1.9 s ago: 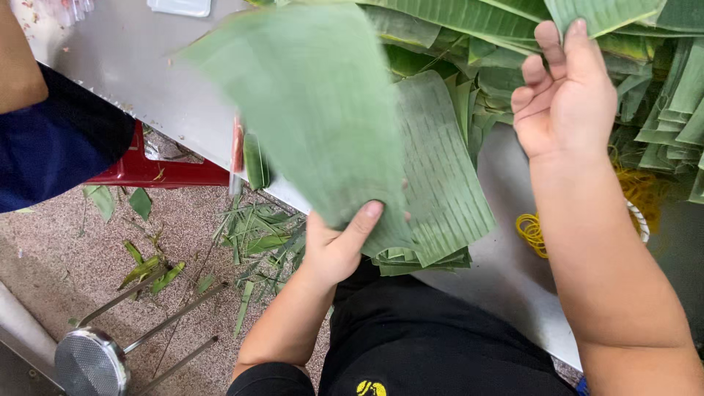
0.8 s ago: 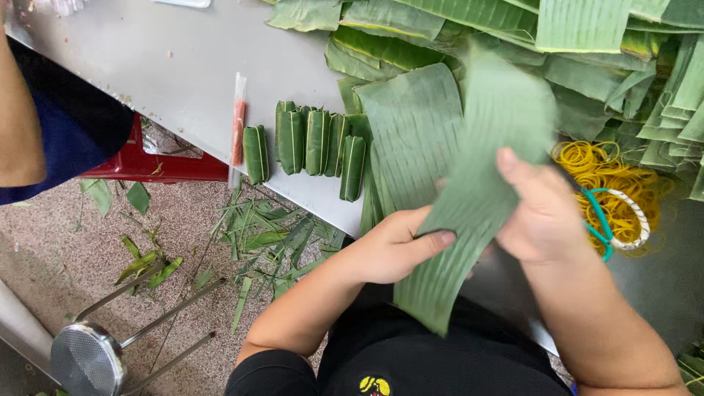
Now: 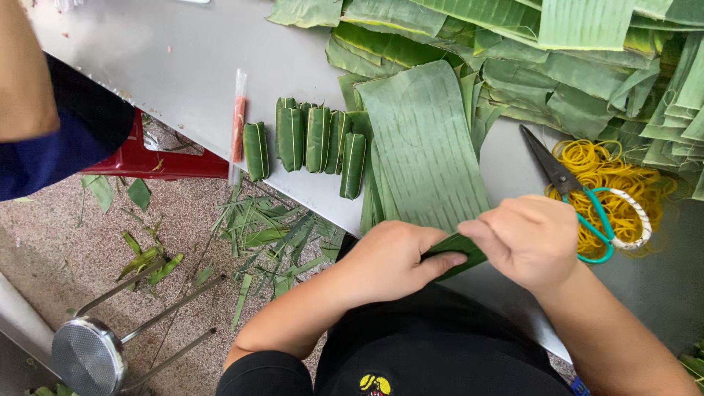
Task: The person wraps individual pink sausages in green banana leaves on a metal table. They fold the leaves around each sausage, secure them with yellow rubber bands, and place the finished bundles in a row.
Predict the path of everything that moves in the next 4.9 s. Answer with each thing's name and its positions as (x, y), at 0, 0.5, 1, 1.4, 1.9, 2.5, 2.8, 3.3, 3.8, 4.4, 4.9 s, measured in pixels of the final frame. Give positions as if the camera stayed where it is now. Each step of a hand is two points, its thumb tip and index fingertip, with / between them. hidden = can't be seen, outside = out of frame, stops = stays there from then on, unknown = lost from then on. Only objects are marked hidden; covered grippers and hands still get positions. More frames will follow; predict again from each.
small folded banana leaf piece: (456, 253) (508, 114) (449, 159) (429, 168) (429, 165) (433, 176) (433, 176) (438, 176) (436, 169) (438, 164) (437, 133)
banana leaf outer wrapper: (424, 148) (427, 163) (407, 134) (429, 99) stops
pink sausage in plastic sleeve: (238, 126) (238, 126) (238, 126) (237, 122) (224, 57) (421, 212) (426, 209) (436, 212) (428, 199) hidden hidden
left hand: (456, 264)/(450, 258) (403, 268)/(420, 236) (417, 261)/(413, 232) (233, 132)/(223, 124) (232, 70)/(221, 65) (391, 206)/(401, 197) (395, 208)/(378, 216) (425, 242)/(423, 211) (419, 235)/(424, 209) (428, 195)/(426, 177) (428, 154)/(423, 140)
right hand: (457, 223)/(474, 222) (525, 191)/(517, 157) (438, 222)/(421, 192) (414, 233)/(397, 199) (398, 238)/(397, 199) (451, 220)/(446, 225) (460, 218)/(465, 228) (449, 229)/(440, 207) (453, 239)/(435, 197) (447, 196)/(449, 174) (445, 161)/(443, 140)

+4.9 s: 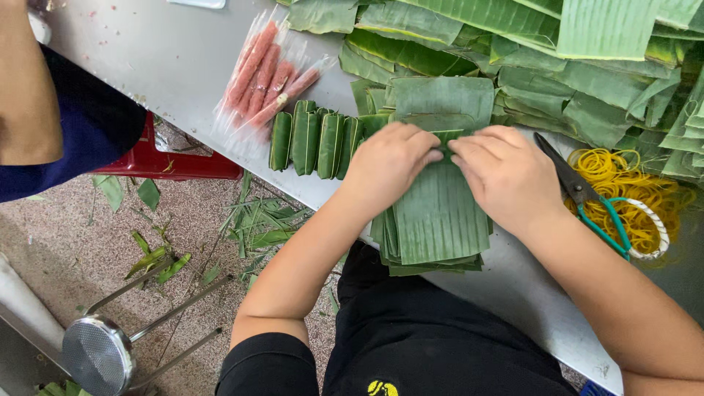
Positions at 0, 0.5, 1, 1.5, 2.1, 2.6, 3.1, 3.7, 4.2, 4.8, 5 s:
small folded banana leaf piece: (445, 139) (434, 182) hidden hidden hidden hidden hidden hidden hidden hidden hidden
banana leaf outer wrapper: (440, 192) (441, 150) (451, 156) (455, 149) (455, 134) (448, 130) (451, 222) (466, 238) (460, 235) (448, 220) (467, 253)
left hand: (436, 160)/(431, 145) (429, 273)/(437, 246) (437, 198)/(435, 186) (437, 205)/(436, 183) (445, 170)/(447, 147) (448, 158)/(443, 112) (467, 247)/(465, 204) (451, 281)/(463, 183) (461, 269)/(465, 216) (449, 278)/(448, 194) (443, 291)/(471, 214)
right hand: (454, 167)/(452, 146) (449, 202)/(444, 174) (453, 211)/(458, 187) (452, 207)/(452, 180) (457, 171)/(462, 147) (465, 161)/(462, 126) (474, 212)/(454, 176) (461, 276)/(471, 206) (457, 279)/(456, 236) (466, 246)/(463, 207) (482, 223)/(468, 206)

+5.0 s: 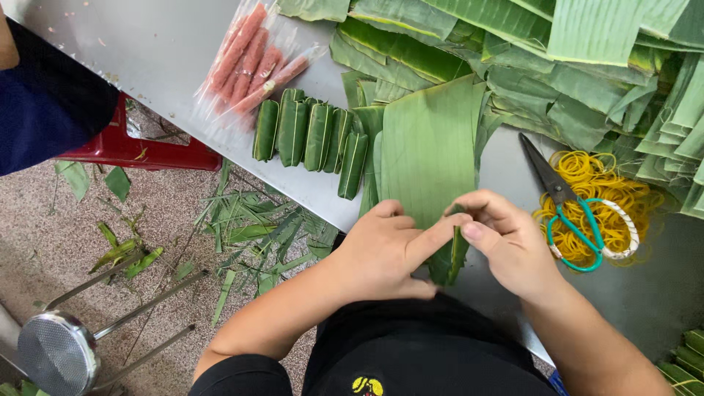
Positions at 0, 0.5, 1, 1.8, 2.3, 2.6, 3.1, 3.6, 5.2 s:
banana leaf outer wrapper: (451, 251) (458, 256) (440, 241) (433, 231) (396, 189) (403, 230) (424, 215) (387, 239) hidden
yellow rubber band: hidden hidden hidden (439, 223) (413, 218) (396, 239) (414, 219) (389, 239) hidden
left hand: (427, 289)/(457, 213) (449, 285)/(459, 214) (439, 285)/(433, 193) (422, 270)/(422, 182) (388, 212)/(411, 157) (430, 251)/(389, 194) (444, 257)/(417, 169) (384, 281)/(397, 189) (359, 144)/(379, 109)
right hand: (466, 222)/(453, 205) (467, 226)/(445, 217) (603, 164)/(607, 164) (455, 229)/(447, 233) (415, 264)/(420, 249) (473, 207)/(440, 180) (439, 257)/(424, 204) (466, 184)/(458, 182) unknown

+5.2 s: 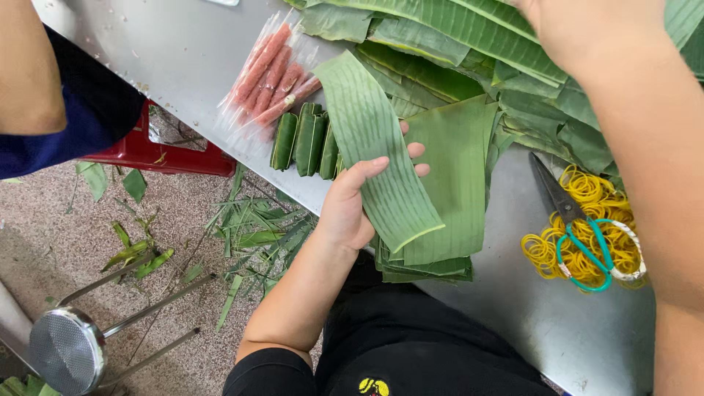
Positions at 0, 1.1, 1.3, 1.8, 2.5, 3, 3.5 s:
large banana leaf: hidden hidden (495, 31) (562, 23) (558, 29) (557, 28) (509, 10)
narrow banana leaf strip: (376, 148) (372, 144) (375, 101) (400, 76) (394, 87) (400, 72) (350, 203)
wide torn banana leaf piece: hidden hidden hidden hidden hidden (453, 44) (258, 59)
left hand: (382, 161)/(401, 128) (363, 128)/(388, 106) (343, 59)/(378, 51) (408, 66)/(408, 38) outside outside (306, 126)/(304, 103)

